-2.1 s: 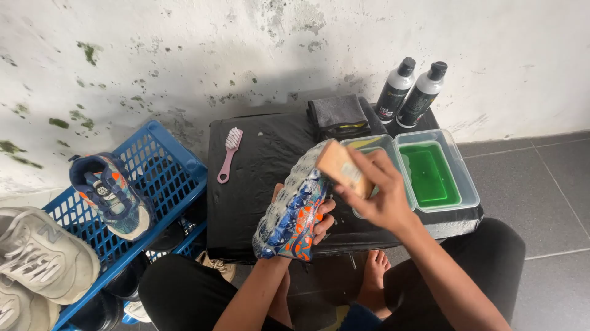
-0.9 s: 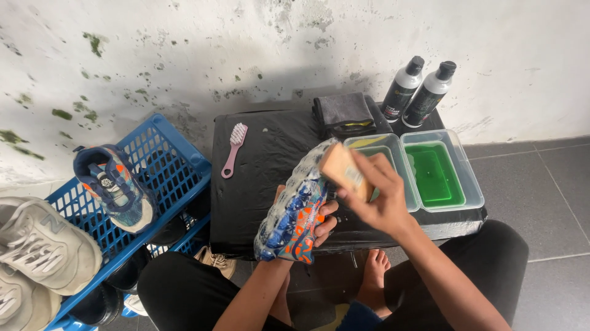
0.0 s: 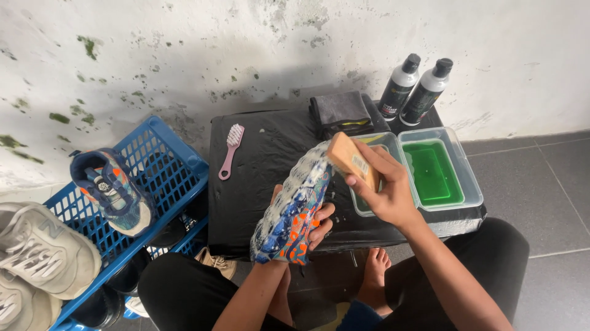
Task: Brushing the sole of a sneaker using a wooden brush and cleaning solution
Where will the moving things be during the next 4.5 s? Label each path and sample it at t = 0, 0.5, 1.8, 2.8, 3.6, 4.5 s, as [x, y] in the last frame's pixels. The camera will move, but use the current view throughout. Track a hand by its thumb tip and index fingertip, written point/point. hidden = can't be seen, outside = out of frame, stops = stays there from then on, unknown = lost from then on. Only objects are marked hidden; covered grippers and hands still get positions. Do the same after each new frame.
blue and orange sneaker: [291, 207] [293, 200] [299, 190] [294, 189] [301, 191] [292, 188]
wooden block brush: [353, 163] [335, 175] [327, 187] [327, 186] [327, 202] [325, 194]
left hand: [267, 183]/[311, 206] [272, 181]/[318, 197] [279, 167]/[325, 180] [278, 171]/[322, 179] [280, 174]/[326, 183] [274, 173]/[311, 181]
right hand: [345, 176]/[355, 139] [330, 190]/[341, 151] [326, 202]/[325, 166] [326, 206]/[325, 170] [324, 217]/[322, 180] [323, 204]/[323, 170]

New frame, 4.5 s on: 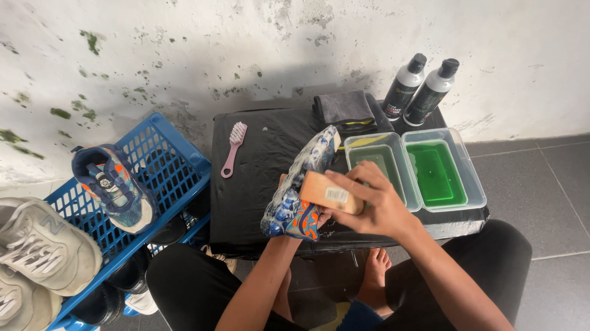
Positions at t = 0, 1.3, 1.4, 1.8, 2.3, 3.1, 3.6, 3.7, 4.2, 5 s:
blue and orange sneaker: [298, 187] [301, 185] [303, 185] [293, 180] [302, 185] [306, 196] [310, 197] [315, 199] [318, 203] [321, 206]
wooden block brush: [332, 193] [330, 199] [343, 179] [333, 195] [329, 191] [341, 190] [353, 166] [365, 154] [366, 148] [367, 147]
left hand: [280, 171]/[317, 180] [296, 165]/[314, 176] [293, 167]/[307, 178] [282, 162]/[288, 174] [282, 168]/[295, 173] [291, 184]/[307, 168] [301, 182]/[314, 168] [301, 185]/[313, 167] [302, 188]/[315, 170] [304, 192]/[322, 172]
right hand: [330, 203]/[331, 169] [327, 215]/[326, 177] [336, 197]/[340, 161] [329, 213]/[326, 175] [327, 209]/[325, 176] [339, 204]/[337, 170] [347, 185]/[351, 151] [353, 172]/[363, 140] [352, 163]/[369, 132] [355, 160]/[370, 132]

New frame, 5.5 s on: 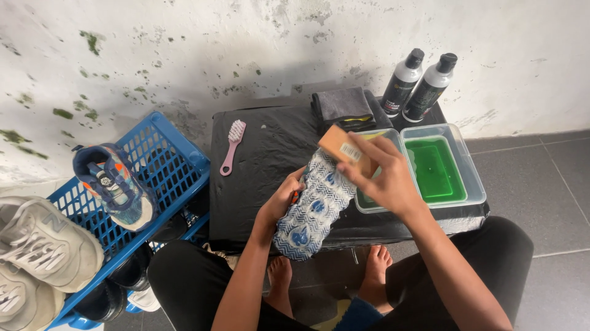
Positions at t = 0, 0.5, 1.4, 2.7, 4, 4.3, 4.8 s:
wooden block brush: [348, 152] [346, 155] [333, 169] [343, 157] [331, 184] [345, 166] [333, 192]
right hand: [341, 171]/[348, 136] [343, 176]/[348, 139] [334, 186]/[329, 156] [343, 174]/[339, 152] [334, 197]/[329, 181] [342, 186]/[343, 170] [334, 212]/[329, 200]

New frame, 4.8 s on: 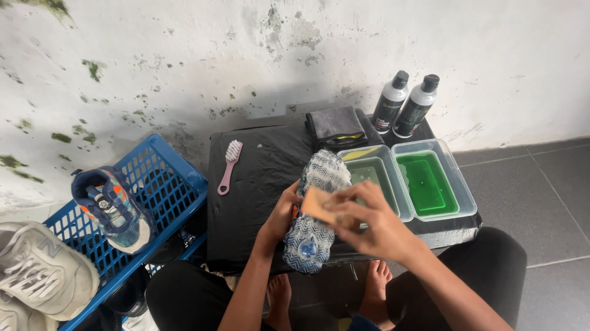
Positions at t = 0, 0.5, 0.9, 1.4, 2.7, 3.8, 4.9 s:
blue and orange sneaker: [315, 211] [316, 214] [316, 216] [312, 217] [311, 211] [290, 183] [303, 209]
wooden block brush: [329, 209] [344, 179] [349, 162] [342, 176] [343, 176] [321, 213] [336, 169]
left hand: [302, 198]/[311, 173] [303, 200]/[313, 175] [304, 200]/[316, 176] [303, 199]/[317, 171] [300, 197]/[313, 173] [288, 190]/[278, 161] [308, 205]/[298, 186]
right hand: [330, 228]/[325, 216] [341, 200]/[339, 184] [347, 179]/[346, 163] [341, 188]/[340, 172] [340, 196]/[339, 178] [322, 226]/[312, 209] [335, 186]/[332, 165]

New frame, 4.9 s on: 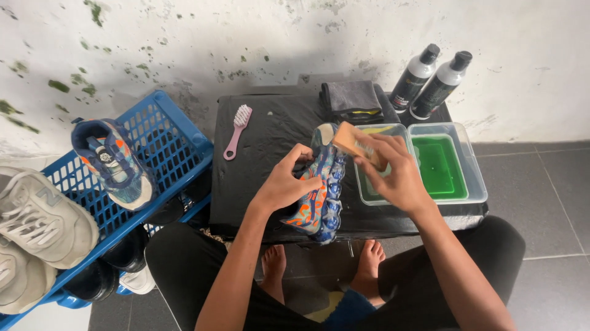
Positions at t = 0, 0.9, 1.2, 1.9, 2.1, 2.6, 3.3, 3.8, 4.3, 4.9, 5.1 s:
wooden block brush: [360, 146] [358, 144] [351, 131] [362, 136] [352, 123] [362, 151] [363, 210] [352, 222] [343, 215] [349, 160] [338, 184]
left hand: [325, 182]/[315, 162] [325, 184]/[314, 161] [325, 185]/[316, 162] [330, 184]/[321, 161] [331, 186]/[318, 163] [332, 184]/[321, 163] [318, 180]/[318, 165] [324, 178]/[307, 161] [327, 167]/[312, 144] [321, 157]/[321, 133] [317, 156]/[311, 130]
right hand: [357, 164]/[357, 142] [356, 157]/[354, 135] [349, 143]/[350, 122] [357, 148]/[360, 127] [348, 135]/[351, 116] [358, 170]/[359, 149] [364, 230]/[356, 202] [354, 244]/[345, 217] [343, 233]/[340, 208] [344, 180]/[342, 155] [335, 197]/[333, 173]

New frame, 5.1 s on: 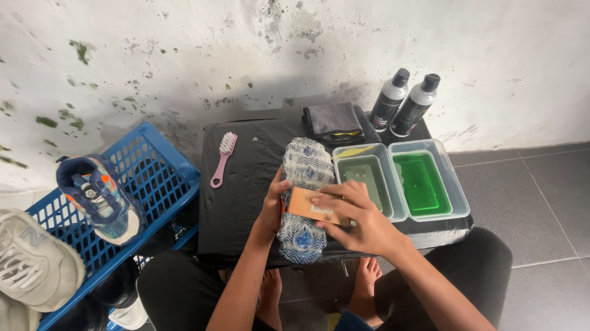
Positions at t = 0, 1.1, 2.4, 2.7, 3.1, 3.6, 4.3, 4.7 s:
blue and orange sneaker: [305, 200] [309, 206] [308, 205] [309, 204] [310, 207] [308, 207] [314, 206] [316, 209]
wooden block brush: [318, 207] [329, 190] [340, 170] [326, 186] [333, 177] [336, 176] [341, 158] [342, 158]
left hand: [297, 181]/[292, 154] [309, 180]/[305, 156] [304, 183]/[298, 156] [311, 194]/[297, 159] [311, 197]/[301, 161] [310, 198]/[302, 161] [317, 201]/[303, 161] [314, 204]/[311, 167]
right hand: [317, 220]/[313, 197] [326, 202]/[326, 182] [334, 184]/[338, 165] [322, 198]/[325, 174] [329, 190]/[333, 167] [329, 191]/[334, 169] [335, 173]/[339, 154] [337, 169]/[343, 152]

